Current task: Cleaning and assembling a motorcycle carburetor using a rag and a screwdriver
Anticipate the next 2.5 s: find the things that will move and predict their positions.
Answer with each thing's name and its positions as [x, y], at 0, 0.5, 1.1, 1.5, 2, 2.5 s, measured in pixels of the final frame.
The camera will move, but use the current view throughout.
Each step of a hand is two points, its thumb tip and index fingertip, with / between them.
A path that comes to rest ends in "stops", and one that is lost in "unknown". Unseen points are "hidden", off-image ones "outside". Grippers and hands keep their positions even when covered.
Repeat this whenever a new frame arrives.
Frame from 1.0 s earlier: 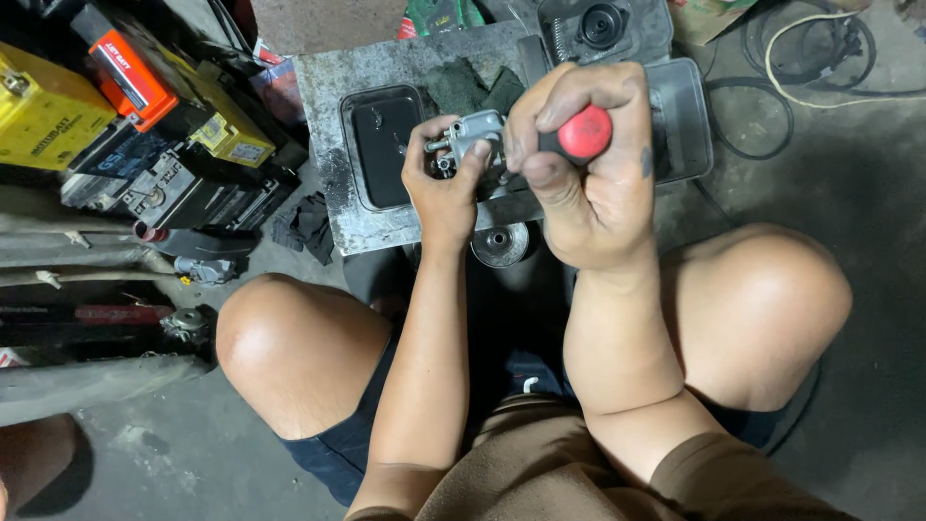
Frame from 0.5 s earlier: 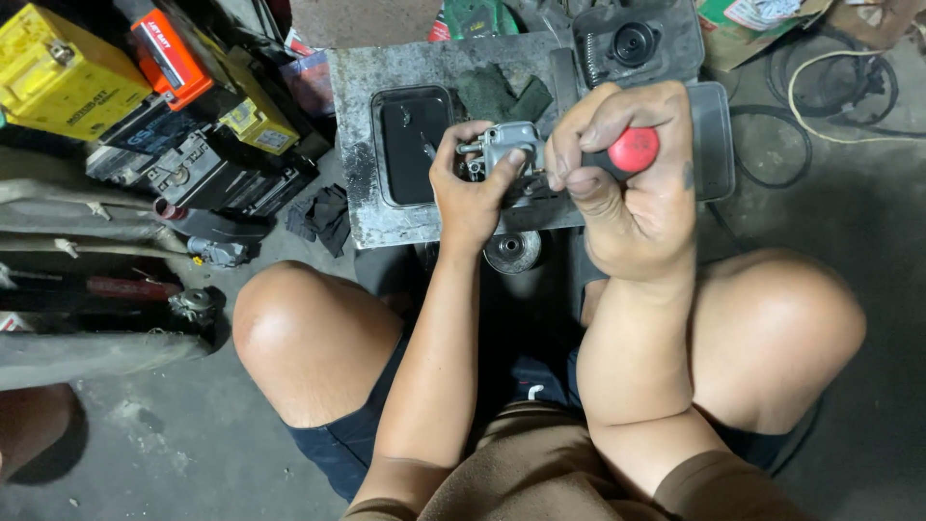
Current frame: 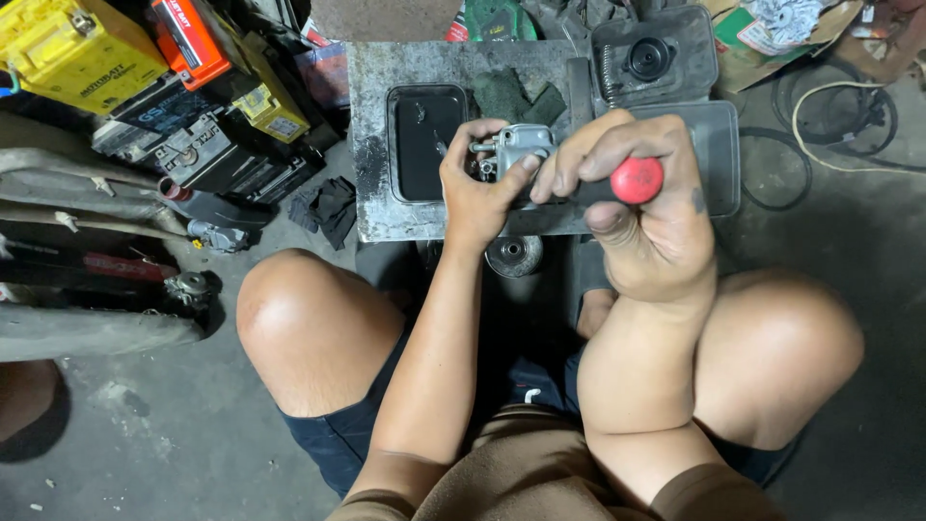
red-capped black screwdriver: [602, 188] [604, 163] [631, 170] [611, 166] [662, 173] [672, 171]
right hand: [601, 215]/[600, 168] [583, 178]/[596, 144] [597, 168]/[628, 147] [570, 169]/[601, 146] [645, 174]/[658, 128] [651, 161]/[671, 155]

